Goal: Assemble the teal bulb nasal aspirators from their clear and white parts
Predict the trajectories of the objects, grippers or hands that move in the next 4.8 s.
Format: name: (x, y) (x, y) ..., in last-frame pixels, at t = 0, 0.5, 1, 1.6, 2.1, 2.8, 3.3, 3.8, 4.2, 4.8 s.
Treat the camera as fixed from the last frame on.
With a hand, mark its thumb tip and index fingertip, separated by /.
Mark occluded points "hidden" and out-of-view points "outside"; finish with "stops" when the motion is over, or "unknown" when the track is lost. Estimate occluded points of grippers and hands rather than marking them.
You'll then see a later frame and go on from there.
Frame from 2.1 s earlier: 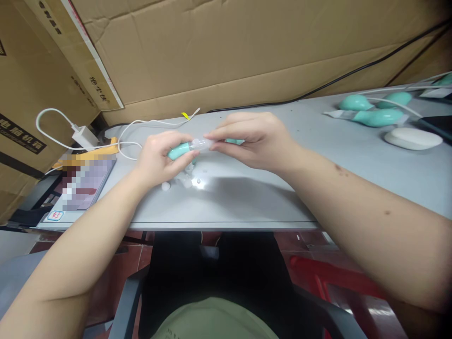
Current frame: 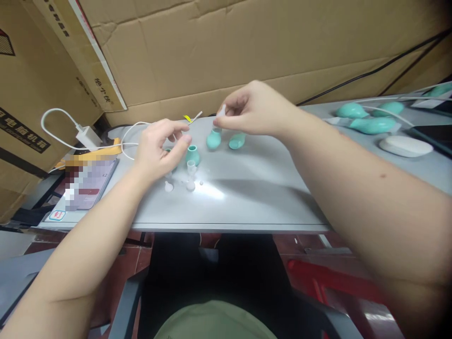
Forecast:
teal bulb aspirator with clear and white nozzle: (210, 146) (219, 136) (220, 132) stops
white nozzle tip: (190, 186) (190, 186) (190, 182) (192, 164) (198, 152) (196, 140) (194, 139) (194, 144) (195, 144) (197, 146)
left hand: (190, 136)/(190, 134) (196, 168)/(192, 168) (192, 185)/(190, 187) (189, 162)/(183, 160) (198, 156)/(187, 154) (194, 147)/(197, 135) (194, 144)/(197, 136) (192, 147)/(197, 141) (191, 148)/(198, 141) (195, 149)/(201, 145)

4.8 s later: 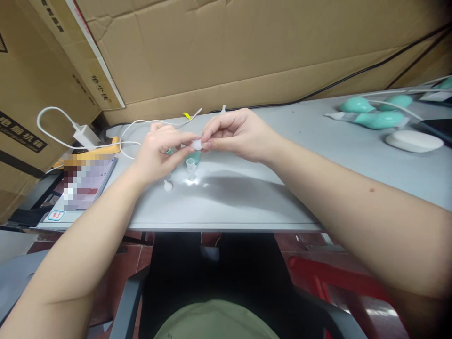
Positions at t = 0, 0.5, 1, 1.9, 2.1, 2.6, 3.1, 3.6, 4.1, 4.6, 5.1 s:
white nozzle tip: (196, 144) (198, 145) (199, 148) (205, 172) (200, 182) stops
clear plastic connector tube: (191, 167) (191, 167) (191, 167) (191, 167) (191, 167) (191, 167) (192, 166) (193, 157) (188, 143) (192, 145) (196, 145)
left hand: (194, 147)/(200, 142) (198, 148)/(199, 149) (199, 147)/(196, 155) (203, 170)/(196, 174) (200, 182)/(194, 183) (188, 163)/(194, 162) (187, 167)/(190, 167) (191, 158)/(190, 156) (188, 137)/(183, 130) (196, 140)/(192, 132) (203, 141)/(196, 133)
right hand: (197, 154)/(204, 143) (199, 151)/(204, 141) (200, 152)/(204, 143) (205, 156)/(206, 157) (211, 161)/(209, 166) (215, 168)/(206, 171) (213, 169)/(205, 173) (213, 169)/(209, 172) (206, 156)/(209, 144) (198, 149)/(207, 138) (196, 149)/(203, 136)

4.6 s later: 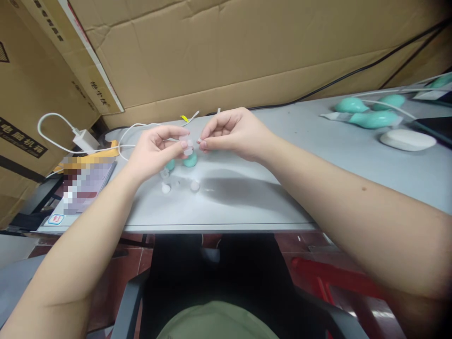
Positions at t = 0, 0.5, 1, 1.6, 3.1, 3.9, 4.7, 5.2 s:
left hand: (192, 143)/(188, 135) (198, 144)/(192, 136) (199, 147)/(194, 137) (199, 148)/(195, 137) (201, 153)/(200, 142) (200, 146)/(198, 129) (200, 155)/(189, 153) (200, 150)/(192, 152)
right hand: (194, 152)/(203, 140) (191, 152)/(199, 139) (192, 153)/(197, 142) (192, 155)/(200, 144) (193, 161)/(201, 152) (192, 155)/(190, 150) (192, 149)/(188, 149) (193, 148)/(189, 149)

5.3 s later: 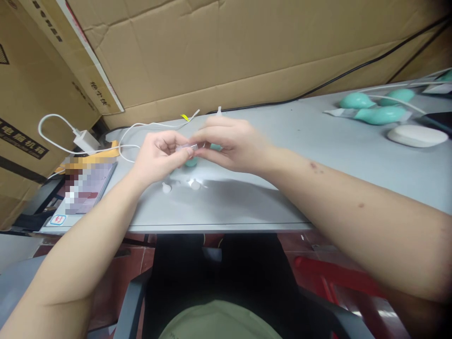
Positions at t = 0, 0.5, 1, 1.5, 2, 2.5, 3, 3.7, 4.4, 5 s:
teal rubber bulb: (191, 161) (191, 161) (192, 142) (155, 116) (176, 136) (178, 140) (180, 143) (183, 142) (183, 143) (182, 150)
clear plastic connector tube: (188, 148) (204, 126) (206, 132) (204, 137) (205, 135) (204, 133) (204, 136) (204, 136) (202, 136) (200, 145)
left hand: (202, 149)/(191, 152) (188, 150)/(182, 132) (186, 146)/(186, 141) (159, 109)/(158, 110) (183, 144)/(187, 138) (191, 144)/(191, 138) (196, 147)/(191, 142) (196, 145)/(191, 142) (195, 147)/(190, 140) (194, 154)/(192, 148)
right hand: (192, 149)/(190, 149) (202, 132)/(208, 127) (203, 137)/(209, 132) (198, 142)/(207, 136) (197, 142)/(209, 132) (200, 145)/(210, 130) (200, 143)/(210, 134) (198, 146)/(212, 135) (192, 147)/(211, 137) (189, 157)/(205, 146)

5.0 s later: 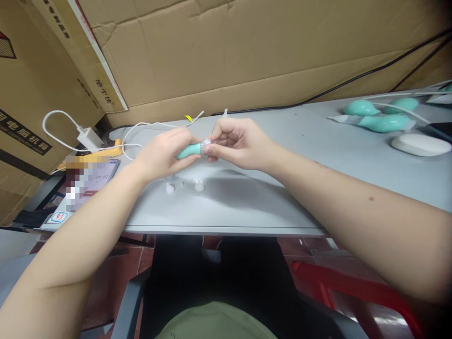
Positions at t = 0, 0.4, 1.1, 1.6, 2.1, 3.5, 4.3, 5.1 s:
teal rubber bulb: (189, 151) (188, 146) (177, 137) (179, 141) (176, 141) (179, 142) (178, 142) (186, 146)
white nozzle tip: (199, 186) (199, 186) (201, 184) (219, 143) (215, 143) (210, 139) (209, 140) (208, 143)
clear plastic connector tube: (206, 147) (204, 140) (193, 132) (199, 137) (196, 138) (198, 139) (197, 140) (200, 143)
left hand: (198, 155)/(196, 149) (201, 146)/(200, 141) (192, 140)/(185, 132) (195, 145)/(193, 138) (191, 145)/(189, 139) (195, 146)/(193, 139) stops
right hand: (194, 158)/(210, 148) (191, 149)/(210, 139) (210, 184)/(206, 191) (211, 156)/(212, 143) (211, 154)/(211, 137) (201, 146)/(204, 142) (204, 146)/(200, 142) (205, 146)/(213, 155)

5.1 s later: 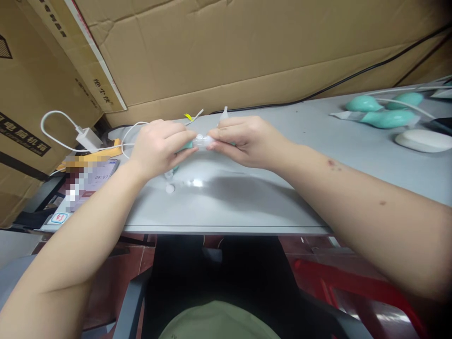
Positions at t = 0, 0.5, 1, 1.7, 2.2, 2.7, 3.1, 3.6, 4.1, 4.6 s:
teal rubber bulb: (185, 145) (179, 135) (207, 147) (203, 147) stops
white nozzle tip: (208, 141) (210, 123) (211, 127) (207, 123) (207, 123) (207, 123) hidden hidden hidden hidden
clear plastic connector tube: (199, 142) (197, 127) (209, 135) (208, 133) (207, 132) hidden hidden hidden hidden hidden
white nozzle tip: (170, 188) (170, 188) (170, 188) (170, 188) (170, 185) (187, 146) (193, 142) stops
left hand: (196, 147)/(193, 141) (199, 138)/(197, 126) (176, 139)/(175, 139) (167, 189)/(170, 185) (162, 181)/(166, 184) (185, 152)/(177, 149) (195, 155)/(194, 142) (195, 150)/(198, 143) stops
right hand: (205, 145)/(213, 154) (192, 129)/(198, 133) (209, 135)/(214, 138) (202, 140)/(197, 133) (182, 181)/(185, 189) (200, 154)/(199, 154) (198, 145)/(202, 142) (195, 142)/(196, 140) (194, 141)/(197, 141) (201, 138)/(198, 142)

